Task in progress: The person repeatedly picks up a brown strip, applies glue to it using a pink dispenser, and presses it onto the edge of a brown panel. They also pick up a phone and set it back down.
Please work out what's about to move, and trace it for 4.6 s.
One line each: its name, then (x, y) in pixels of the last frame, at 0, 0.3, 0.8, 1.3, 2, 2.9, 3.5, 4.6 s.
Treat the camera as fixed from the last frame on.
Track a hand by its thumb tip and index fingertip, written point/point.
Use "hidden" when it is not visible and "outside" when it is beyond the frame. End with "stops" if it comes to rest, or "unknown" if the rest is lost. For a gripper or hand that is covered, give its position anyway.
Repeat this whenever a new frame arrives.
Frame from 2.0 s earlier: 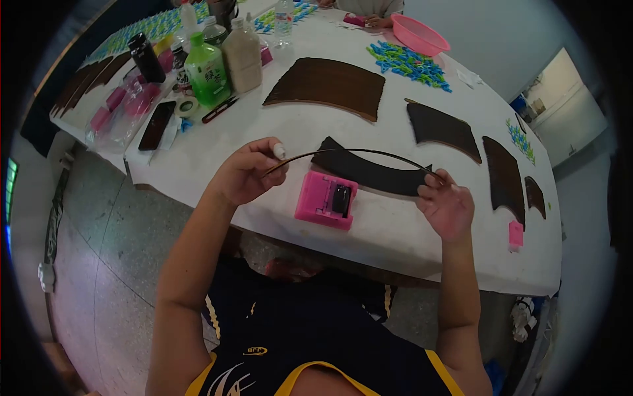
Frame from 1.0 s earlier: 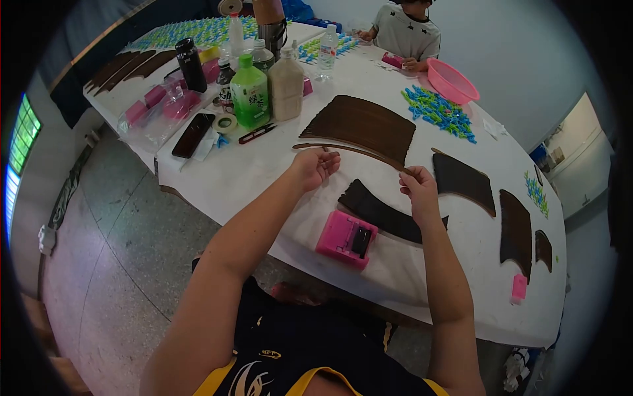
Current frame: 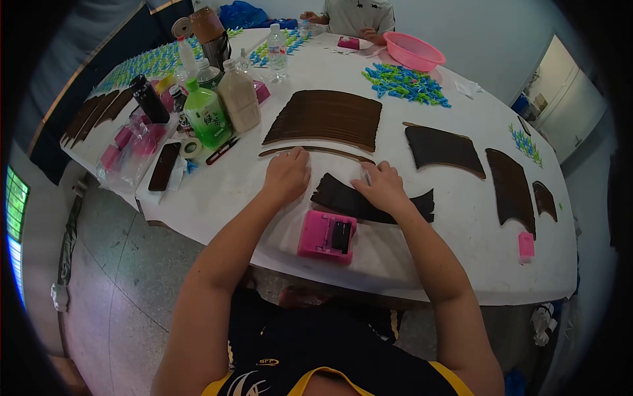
thin brown strip: hidden hidden hidden hidden hidden (364, 220) (294, 197) (307, 149)
left hand: (308, 170)/(305, 158) (310, 165)/(306, 154) (309, 163)/(305, 151) (309, 163)/(304, 151) (297, 161)/(285, 155) (293, 165)/(281, 156) (356, 216)/(360, 208) (334, 222)/(330, 222)
right hand: (354, 184)/(364, 167) (352, 177)/(364, 158) (351, 175)/(362, 155) (350, 175)/(361, 155) (356, 178)/(365, 160) (402, 228)/(405, 225) (380, 212)/(387, 209) (344, 233)/(344, 222)

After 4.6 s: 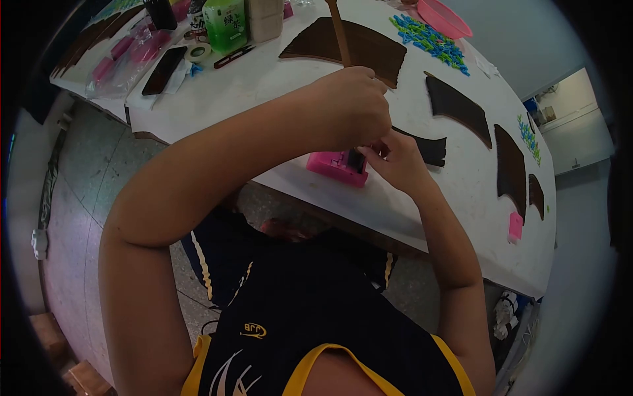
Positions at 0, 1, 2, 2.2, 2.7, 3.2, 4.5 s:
thin brown strip: (345, 54) (288, 103) (393, 164) (397, 166) (430, 161) (451, 141) (359, 58)
left hand: (364, 132)/(359, 131) (334, 143)/(343, 143) (342, 148)/(353, 147) (345, 148)/(354, 147) (363, 149)/(374, 148) (380, 152)/(384, 145) (287, 79)/(287, 75)
right hand: (364, 152)/(365, 140) (381, 160)/(374, 151) (450, 198)/(447, 192) (453, 201)/(451, 195) (492, 183)/(492, 177) (519, 144)/(518, 134) (418, 102)/(418, 100)

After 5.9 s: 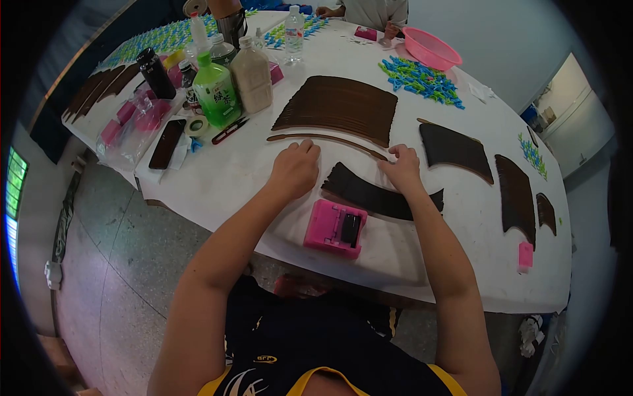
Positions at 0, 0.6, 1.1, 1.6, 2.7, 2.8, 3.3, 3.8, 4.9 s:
thin brown strip: hidden hidden hidden hidden (373, 212) (372, 211) (308, 186) (299, 145) (307, 137)
left hand: (314, 163)/(314, 155) (322, 156)/(321, 145) (324, 155)/(323, 142) (301, 158)/(294, 147) (296, 158)/(291, 148) (295, 160)/(292, 152) (367, 208)/(373, 202) (334, 203)/(336, 206) (332, 205)/(333, 209)
right hand: (381, 163)/(387, 154) (369, 175)/(380, 156) (369, 173)/(380, 153) (368, 174)/(381, 152) (412, 223)/(415, 219) (414, 223)/(417, 220) (398, 209)/(403, 205) (368, 223)/(369, 215) (352, 224)/(351, 212)

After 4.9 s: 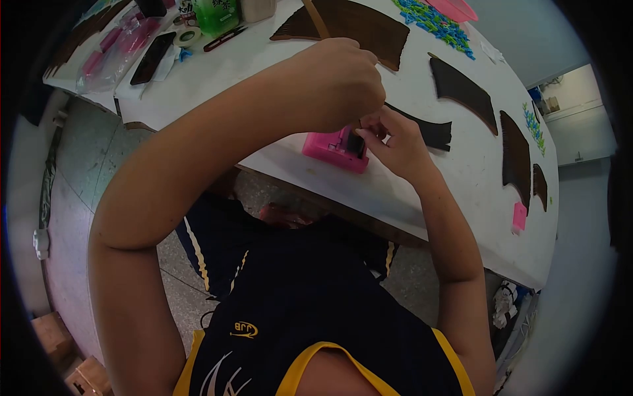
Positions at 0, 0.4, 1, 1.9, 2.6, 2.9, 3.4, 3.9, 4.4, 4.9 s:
thin brown strip: (321, 30) (275, 68) (277, 90) (374, 140) (399, 149) (430, 148) (459, 129) (419, 94) (425, 70) (416, 148)
left hand: (344, 102)/(346, 107) (323, 115)/(337, 116) (334, 130)/(348, 125) (340, 130)/(352, 130) (341, 130)/(357, 127) (360, 132)/(374, 129) (387, 146)/(390, 134) (339, 94)/(350, 84) (345, 95)/(347, 85) (352, 127)/(364, 119)
right hand: (361, 133)/(362, 119) (373, 138)/(367, 127) (383, 146)/(375, 138) (427, 169)/(421, 163) (458, 184)/(454, 178) (491, 175)/(488, 166) (536, 138)/(532, 124) (470, 171)/(472, 164) (466, 146)/(469, 140) (481, 181)/(481, 179)

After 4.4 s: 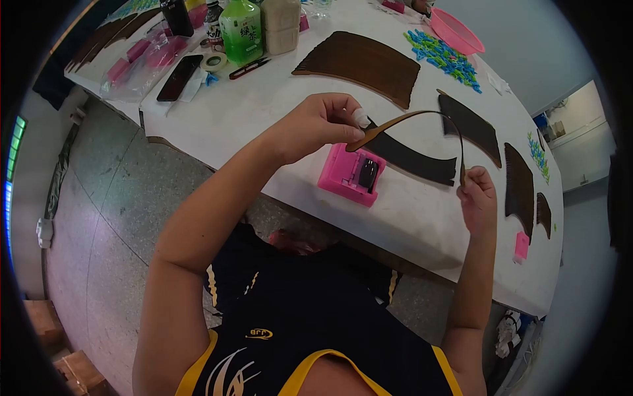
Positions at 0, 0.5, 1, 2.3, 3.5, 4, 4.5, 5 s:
thin brown strip: (431, 112) (423, 184) (422, 189) (438, 92) (388, 88) (358, 83) (356, 87) (352, 85)
left hand: (360, 136)/(362, 127) (364, 164)/(375, 157) (367, 167)/(377, 162) (374, 140)/(375, 129) (295, 92)/(301, 89) (324, 89)/(332, 86) (331, 108)/(334, 101) (338, 106)/(338, 95)
right hand: (468, 181)/(471, 175) (482, 213)/(482, 211) (478, 216)/(476, 214) (448, 191)/(450, 180) (451, 137)/(454, 132) (416, 114)/(416, 112) (402, 118)/(404, 115) (402, 125)/(406, 116)

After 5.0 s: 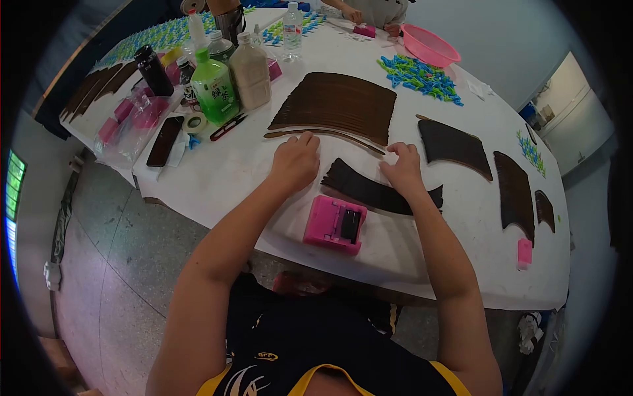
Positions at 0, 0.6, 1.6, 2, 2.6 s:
left hand: (315, 156)/(314, 146) (320, 153)/(317, 141) (299, 157)/(288, 147) (299, 156)/(287, 146) (298, 160)/(294, 153)
right hand: (382, 163)/(386, 153) (370, 171)/(379, 153) (411, 209)/(415, 198) (414, 217)/(418, 211) (420, 217)/(423, 216)

